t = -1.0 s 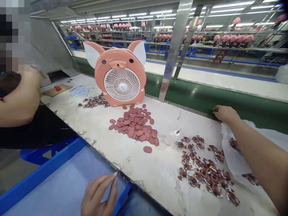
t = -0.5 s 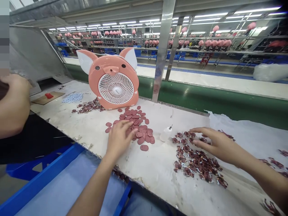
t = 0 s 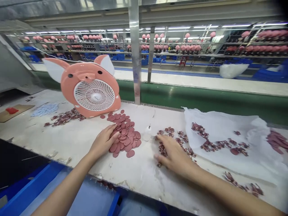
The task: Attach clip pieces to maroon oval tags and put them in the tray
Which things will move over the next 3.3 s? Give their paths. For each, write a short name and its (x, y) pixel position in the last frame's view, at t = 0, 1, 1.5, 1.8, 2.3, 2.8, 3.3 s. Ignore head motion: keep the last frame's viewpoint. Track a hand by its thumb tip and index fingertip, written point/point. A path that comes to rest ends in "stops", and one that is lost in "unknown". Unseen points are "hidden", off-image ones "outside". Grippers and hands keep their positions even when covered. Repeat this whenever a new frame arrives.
pile of maroon oval tags: (125, 135) (128, 146) stops
pile of small maroon clip pieces: (175, 146) (180, 148) (180, 148) (180, 148) (180, 148) (183, 156) (182, 160)
left hand: (118, 133)/(117, 125) (115, 116)/(112, 112) (122, 120)/(122, 116) (122, 120)/(120, 117) (119, 118)/(117, 114) (133, 114)/(132, 110) (141, 119)/(140, 114)
right hand: (155, 154)/(157, 136) (149, 139)/(152, 128) (147, 138)/(150, 127) (144, 136)/(147, 127) (154, 142)/(155, 131) (158, 137)/(157, 129) (170, 141)/(168, 135)

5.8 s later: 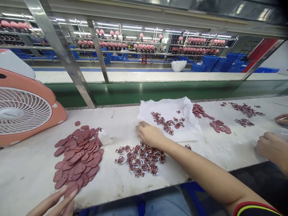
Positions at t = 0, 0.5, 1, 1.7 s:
small white glue bottle: (104, 137) (104, 137) (104, 136) (140, 168)
pile of small maroon clip pieces: (142, 158) (138, 162) (134, 161) (134, 161)
right hand: (136, 136)/(135, 131) (133, 146)/(131, 137) (104, 139)/(107, 135) (127, 178)/(134, 169)

